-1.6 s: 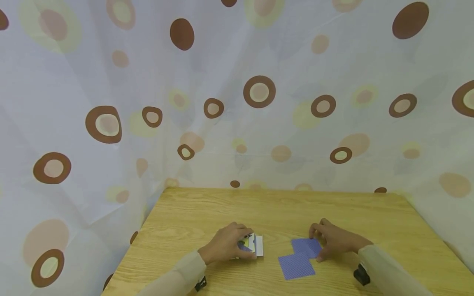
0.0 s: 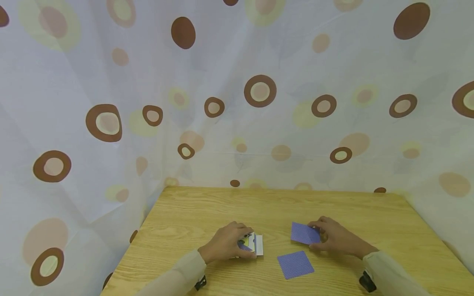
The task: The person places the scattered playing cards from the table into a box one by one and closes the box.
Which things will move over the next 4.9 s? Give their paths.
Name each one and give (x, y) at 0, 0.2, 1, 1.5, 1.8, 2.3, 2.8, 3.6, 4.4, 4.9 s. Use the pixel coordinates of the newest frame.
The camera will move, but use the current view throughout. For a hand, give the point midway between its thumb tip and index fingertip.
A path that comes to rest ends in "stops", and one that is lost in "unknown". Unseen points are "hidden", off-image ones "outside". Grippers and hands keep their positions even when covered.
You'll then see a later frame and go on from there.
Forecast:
blue-backed playing card: (306, 234) (305, 235) (299, 236) (293, 235) (289, 236) (282, 237) (274, 238) (270, 243) stops
right hand: (310, 232) (309, 232) (304, 233) (298, 232) (294, 233) (288, 233) (280, 235) (276, 239) stops

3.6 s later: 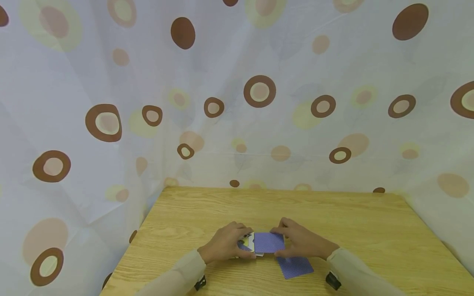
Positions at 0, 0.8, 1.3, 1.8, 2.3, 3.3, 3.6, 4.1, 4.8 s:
right hand: (275, 239) (274, 237) (274, 238) (274, 237) (271, 237) (264, 238) (267, 239) (261, 239) (276, 234)

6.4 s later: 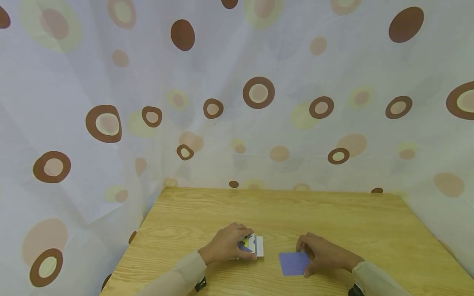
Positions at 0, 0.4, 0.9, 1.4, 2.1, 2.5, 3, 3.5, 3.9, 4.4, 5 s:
blue-backed playing card: (295, 264) (296, 257) (295, 257) (295, 254) (293, 245) (289, 241) (281, 238) (275, 238) (274, 237) (271, 243) (270, 243)
right hand: (303, 258) (302, 252) (299, 250) (299, 248) (297, 242) (294, 237) (287, 234) (281, 235) (279, 234) (276, 238) (276, 239)

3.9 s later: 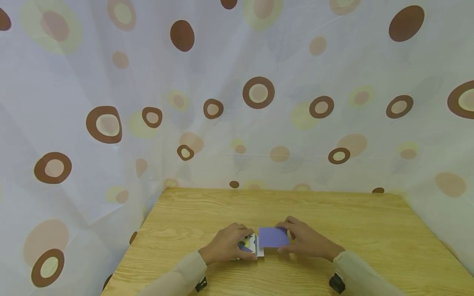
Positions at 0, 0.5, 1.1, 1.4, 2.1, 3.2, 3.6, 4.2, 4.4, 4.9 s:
blue-backed playing card: (274, 238) (271, 243) (270, 243) (270, 244) (269, 243) (263, 244) (261, 244) hidden hidden hidden
right hand: (279, 235) (276, 238) (276, 239) (276, 240) (274, 239) (261, 240) (269, 240) (260, 239) stops

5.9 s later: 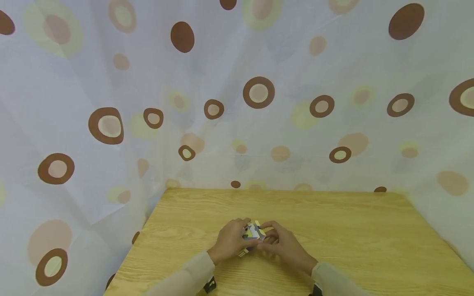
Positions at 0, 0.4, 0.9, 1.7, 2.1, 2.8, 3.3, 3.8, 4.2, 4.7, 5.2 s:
left hand: (260, 227) (255, 220) (251, 219) (250, 222) (250, 218) (251, 217) (255, 219) (255, 223) stops
right hand: (264, 233) (265, 228) (268, 223) (271, 222) (269, 219) (269, 219) (266, 219) (268, 221) (269, 216) (270, 218) (268, 220)

